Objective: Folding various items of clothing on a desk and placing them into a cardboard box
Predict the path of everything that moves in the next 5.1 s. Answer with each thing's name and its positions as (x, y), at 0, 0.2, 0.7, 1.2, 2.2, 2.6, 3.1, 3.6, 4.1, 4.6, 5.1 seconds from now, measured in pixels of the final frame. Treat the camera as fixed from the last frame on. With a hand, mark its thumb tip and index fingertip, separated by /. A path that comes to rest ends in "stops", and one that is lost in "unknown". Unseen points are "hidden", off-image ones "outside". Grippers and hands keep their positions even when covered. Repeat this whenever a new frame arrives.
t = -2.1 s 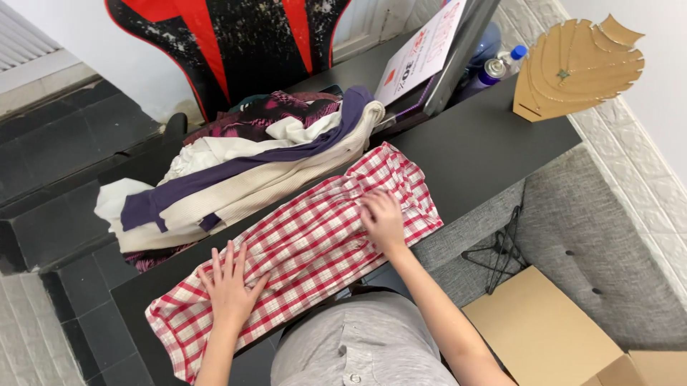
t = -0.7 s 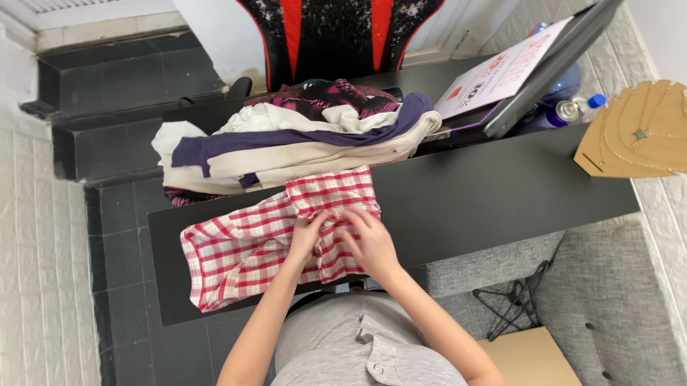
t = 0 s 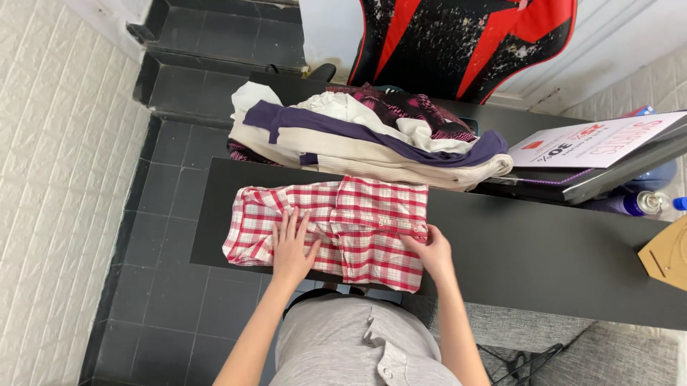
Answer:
red and white plaid shirt: (333, 231) (373, 217) (369, 211) (358, 225) (445, 232) (444, 233) (550, 263) (596, 256) stops
purple long-sleeved top: (370, 135) (370, 135) (370, 135) (370, 135) (370, 135) (370, 135) (370, 135) (370, 135) (367, 135) (382, 153) (354, 172)
left hand: (319, 240)/(309, 212) (349, 244)/(341, 214) (346, 204)/(334, 203) (328, 212)/(317, 204) (339, 232)/(340, 217) (347, 241)/(348, 215) (346, 235)/(344, 213) (415, 213)/(411, 189) (459, 152)/(454, 149) (458, 171)/(462, 181) (354, 242)/(332, 225)
right hand: (397, 240)/(416, 227) (442, 218)/(460, 200) (330, 251)/(336, 219) (376, 217)/(389, 206) (410, 266)/(429, 242) (398, 242)/(429, 223) (516, 273)/(542, 254) (552, 267)/(579, 256) (466, 262)/(462, 258) (439, 189)/(468, 154) (415, 186)/(405, 173)

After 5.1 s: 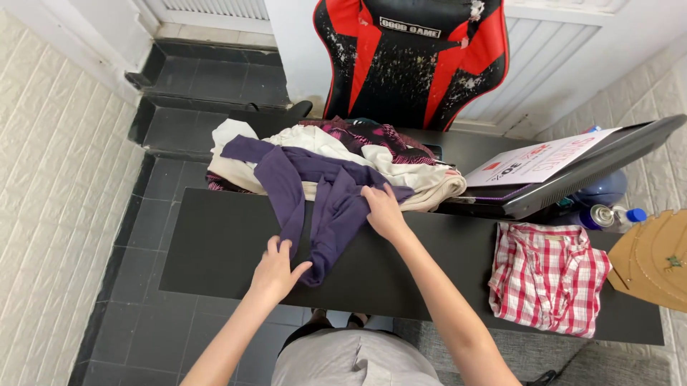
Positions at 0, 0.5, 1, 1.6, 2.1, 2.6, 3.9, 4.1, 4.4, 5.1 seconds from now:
purple long-sleeved top: (320, 198) (324, 203) (335, 202) (311, 130) (291, 176) (412, 245) (348, 246) (350, 242) (346, 246) (326, 242)
left hand: (308, 262)/(289, 247) (305, 251)/(301, 225) (260, 230)/(280, 200) (132, 132)/(105, 55) outside outside (256, 211)/(267, 189) (269, 289)/(274, 252) (249, 264)/(245, 261) (189, 266)/(177, 258)
right hand: (374, 209)/(363, 196) (395, 204)/(387, 184) (431, 197)/(414, 178) (505, 141)/(530, 123) (580, 363)/(596, 342) outside (240, 336)/(240, 329) (285, 320)/(285, 312) (323, 310)/(339, 294) (403, 287)/(421, 274)

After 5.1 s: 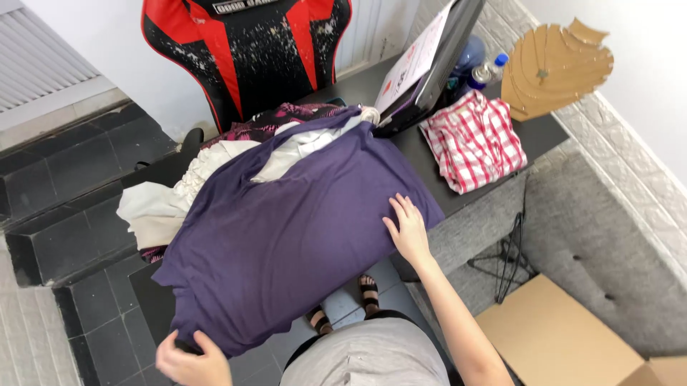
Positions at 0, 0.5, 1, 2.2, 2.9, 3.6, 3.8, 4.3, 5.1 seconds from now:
purple long-sleeved top: (301, 231) (305, 224) (305, 231) (307, 229) (306, 220) (304, 230) (304, 232) (306, 225) (311, 213)
left hand: (191, 333)/(173, 335) (209, 370)/(207, 371) (263, 339)/(267, 360) (228, 368)/(221, 356) (239, 327)/(229, 332) (309, 297)/(310, 284) (285, 294)/(291, 301) (233, 276)/(247, 263) (234, 297)/(238, 302)
right hand: (385, 219)/(391, 200) (445, 211)/(444, 212) (431, 233)/(432, 227) (452, 196)/(455, 206) (415, 208)/(408, 208) (340, 336)/(336, 320) (367, 290)/(359, 286) (438, 214)/(433, 213) (424, 179)/(427, 158)

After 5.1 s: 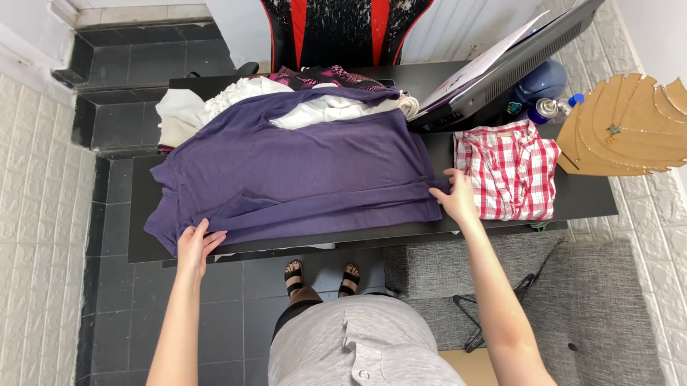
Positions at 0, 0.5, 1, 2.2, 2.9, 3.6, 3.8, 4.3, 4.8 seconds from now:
purple long-sleeved top: (306, 177) (311, 179) (309, 179) (303, 179) (300, 175) (302, 180) (295, 173) (293, 182) (299, 192)
left hand: (206, 220)/(209, 227) (199, 215)/(200, 214) (205, 227)/(202, 231) (241, 235)/(225, 213) (210, 194)/(194, 175) (225, 110)/(225, 108) (199, 93)/(207, 96) (219, 156)/(221, 148) (218, 183)/(214, 179)
right hand: (431, 192)/(444, 173) (452, 163)/(469, 150) (459, 177)/(466, 165) (405, 209)/(411, 186) (408, 174)/(404, 167) (399, 133)/(399, 121) (408, 140)/(407, 129) (385, 165)/(379, 151) (334, 133)/(328, 128)

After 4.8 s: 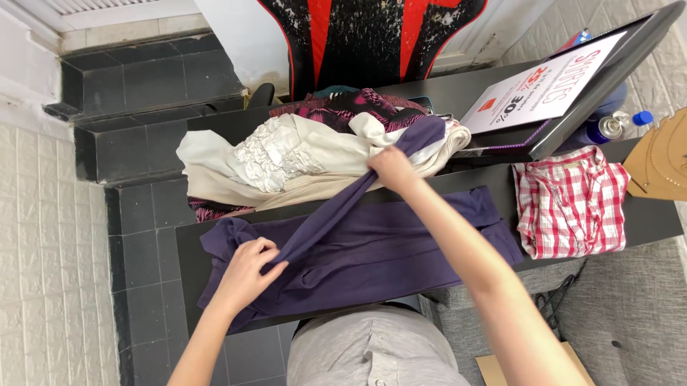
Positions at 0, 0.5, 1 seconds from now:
purple long-sleeved top: (360, 252) (363, 253) (374, 258)
left hand: (285, 265)/(279, 260) (272, 273)/(272, 265) (257, 266)/(258, 269)
right hand: (379, 171)/(372, 168) (496, 205)/(496, 188) (552, 236)/(555, 224)

